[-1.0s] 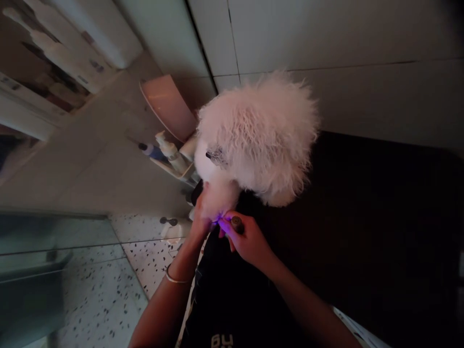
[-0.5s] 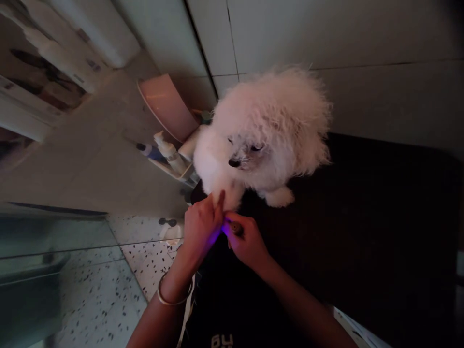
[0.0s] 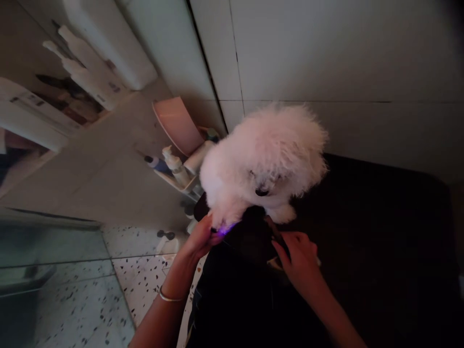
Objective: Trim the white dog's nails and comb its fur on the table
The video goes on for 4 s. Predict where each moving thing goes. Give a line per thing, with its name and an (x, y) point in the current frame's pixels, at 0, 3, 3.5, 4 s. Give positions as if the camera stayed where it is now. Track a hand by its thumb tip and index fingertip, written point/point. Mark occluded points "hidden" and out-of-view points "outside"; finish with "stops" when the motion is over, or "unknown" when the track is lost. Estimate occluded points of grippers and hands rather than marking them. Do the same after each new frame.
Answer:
fluffy white dog: (257, 164) hidden (222, 158) (257, 180)
slicker brush with wooden handle: (276, 237) (206, 279) (231, 283) (248, 285)
right hand: (276, 242)/(277, 239) outside unknown

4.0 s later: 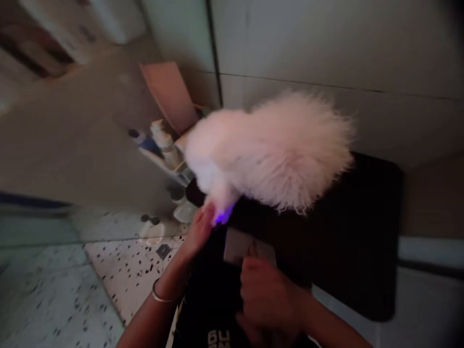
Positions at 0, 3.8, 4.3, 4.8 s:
fluffy white dog: (261, 155) hidden (234, 141) (256, 151)
slicker brush with wooden handle: (250, 251) (313, 204) stops
dematting rake comb with metal teeth: hidden (243, 168) (281, 181) (317, 194)
right hand: (244, 293)/(259, 304) (255, 175)/(254, 179) unknown

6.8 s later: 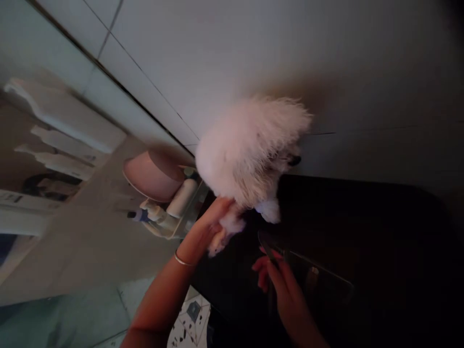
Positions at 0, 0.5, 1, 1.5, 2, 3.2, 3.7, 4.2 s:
fluffy white dog: hidden (241, 167) (235, 162) (232, 159) (239, 160) (230, 150) hidden hidden
dematting rake comb with metal teeth: (268, 251) (243, 256) (246, 247) (252, 249) (254, 273) (258, 253) (250, 247) (256, 254)
right hand: (269, 264)/(261, 254) (246, 269)/(253, 275) (248, 267)/(256, 275) (251, 268)/(259, 275) (259, 285)/(267, 294) (257, 272)/(267, 280) (247, 263)/(256, 269) (254, 272)/(264, 280)

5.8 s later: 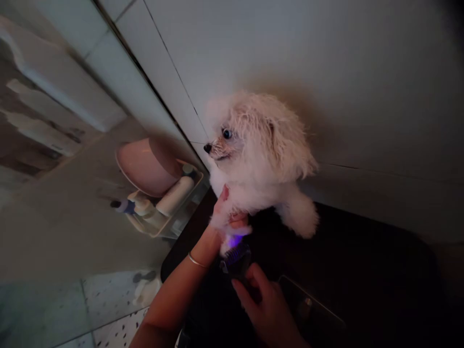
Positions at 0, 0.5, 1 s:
fluffy white dog: (257, 164) (261, 165) (273, 153)
dematting rake comb with metal teeth: (237, 261) (245, 253) (251, 295)
left hand: (223, 183)/(225, 217) (226, 183)/(229, 217) (234, 186)/(239, 211)
right hand: (237, 276)/(242, 282) (246, 279)/(253, 287) (256, 316)/(266, 328)

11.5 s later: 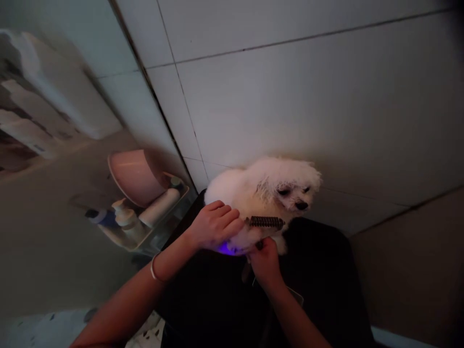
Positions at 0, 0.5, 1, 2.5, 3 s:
fluffy white dog: (254, 198) (264, 191) (263, 181) hidden hidden
dematting rake comb with metal teeth: (265, 229) (278, 230) (262, 218) (278, 240) (239, 249)
left hand: (240, 232)/(235, 227) (254, 206)/(237, 214) (267, 192)/(250, 204) unknown
right hand: (242, 238)/(249, 243) (262, 232)/(258, 226) (261, 221)/(262, 216) (281, 301)/(271, 270) (232, 310)/(238, 263)

